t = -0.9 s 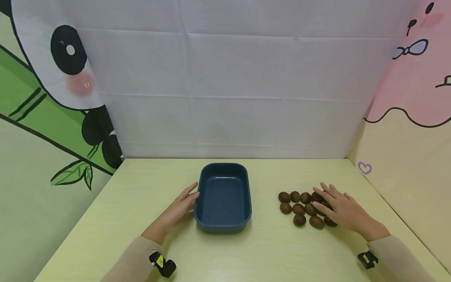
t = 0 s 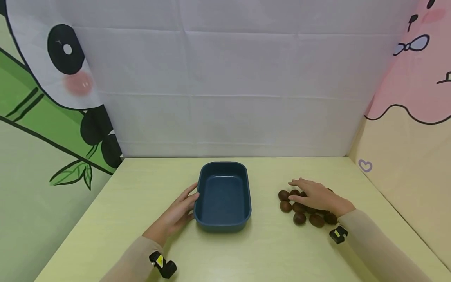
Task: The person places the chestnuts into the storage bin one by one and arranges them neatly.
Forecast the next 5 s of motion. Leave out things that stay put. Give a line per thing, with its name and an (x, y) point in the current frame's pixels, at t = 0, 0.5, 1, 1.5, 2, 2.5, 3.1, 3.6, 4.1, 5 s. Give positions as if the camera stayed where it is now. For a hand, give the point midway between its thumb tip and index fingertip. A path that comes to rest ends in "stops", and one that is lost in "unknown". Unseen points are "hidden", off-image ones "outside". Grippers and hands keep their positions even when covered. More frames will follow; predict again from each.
brown chestnut: (283, 195) (283, 195) (283, 194) (278, 186) (252, 171) (221, 162) (214, 172) (212, 178) stops
right hand: (283, 190) (275, 192) (273, 193) (268, 185) (242, 171) (212, 162) (204, 172) (206, 176) (207, 169) (258, 190)

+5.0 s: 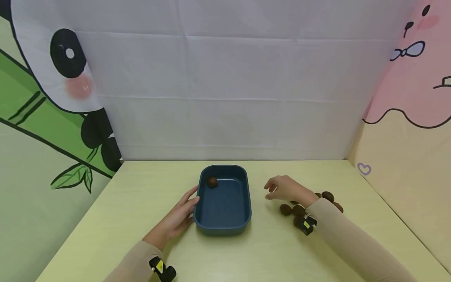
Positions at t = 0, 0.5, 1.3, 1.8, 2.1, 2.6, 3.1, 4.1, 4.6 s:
brown chestnut: (285, 209) (285, 209) (276, 196) (245, 178) (222, 176) (211, 184) (212, 190) stops
right hand: (259, 193) (275, 209) (267, 196) (237, 180) (215, 177) (202, 183) (203, 190) (209, 181) (234, 176)

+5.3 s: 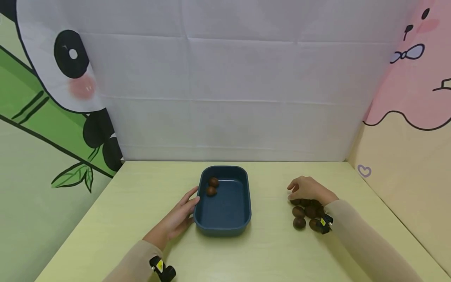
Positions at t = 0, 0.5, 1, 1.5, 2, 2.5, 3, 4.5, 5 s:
brown chestnut: (294, 199) (293, 198) (287, 191) (262, 178) (227, 179) (214, 191) (211, 198) stops
right hand: (281, 194) (283, 198) (277, 192) (252, 180) (217, 181) (204, 193) (202, 199) (252, 199) (287, 208)

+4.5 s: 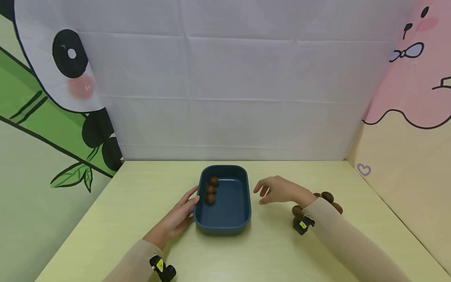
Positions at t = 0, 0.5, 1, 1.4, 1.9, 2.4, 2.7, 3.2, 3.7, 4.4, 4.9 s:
brown chestnut: (297, 211) (297, 211) (297, 210) (294, 204) (264, 196) (227, 200) (213, 208) (209, 211) stops
right hand: (251, 198) (287, 207) (288, 209) (284, 204) (256, 196) (218, 200) (205, 208) (201, 209) (202, 207) (226, 195) (265, 201)

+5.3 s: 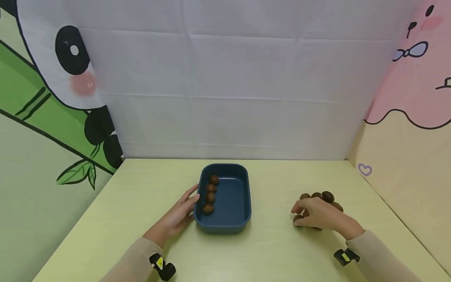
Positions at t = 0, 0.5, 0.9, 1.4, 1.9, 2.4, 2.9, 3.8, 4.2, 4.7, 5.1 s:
dark brown chestnut: (299, 221) (298, 220) (288, 211) (261, 200) (223, 211) (204, 218) (202, 219) stops
right hand: (285, 218) (288, 220) (279, 212) (251, 203) (214, 212) (197, 220) (196, 219) (241, 195) (277, 196) (292, 200) (291, 201)

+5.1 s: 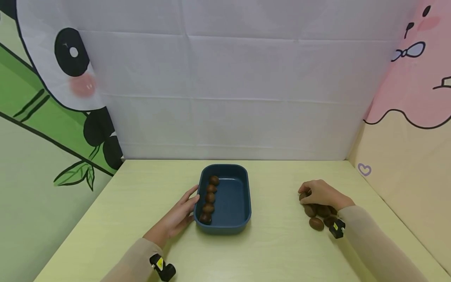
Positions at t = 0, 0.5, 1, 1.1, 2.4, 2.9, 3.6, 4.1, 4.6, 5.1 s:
brown chestnut: (304, 197) (290, 186) (248, 174) (236, 171) (224, 180) stops
right hand: (292, 197) (278, 187) (237, 177) (226, 174) (217, 181) (218, 179) (235, 172) (271, 183) (296, 203) (298, 210)

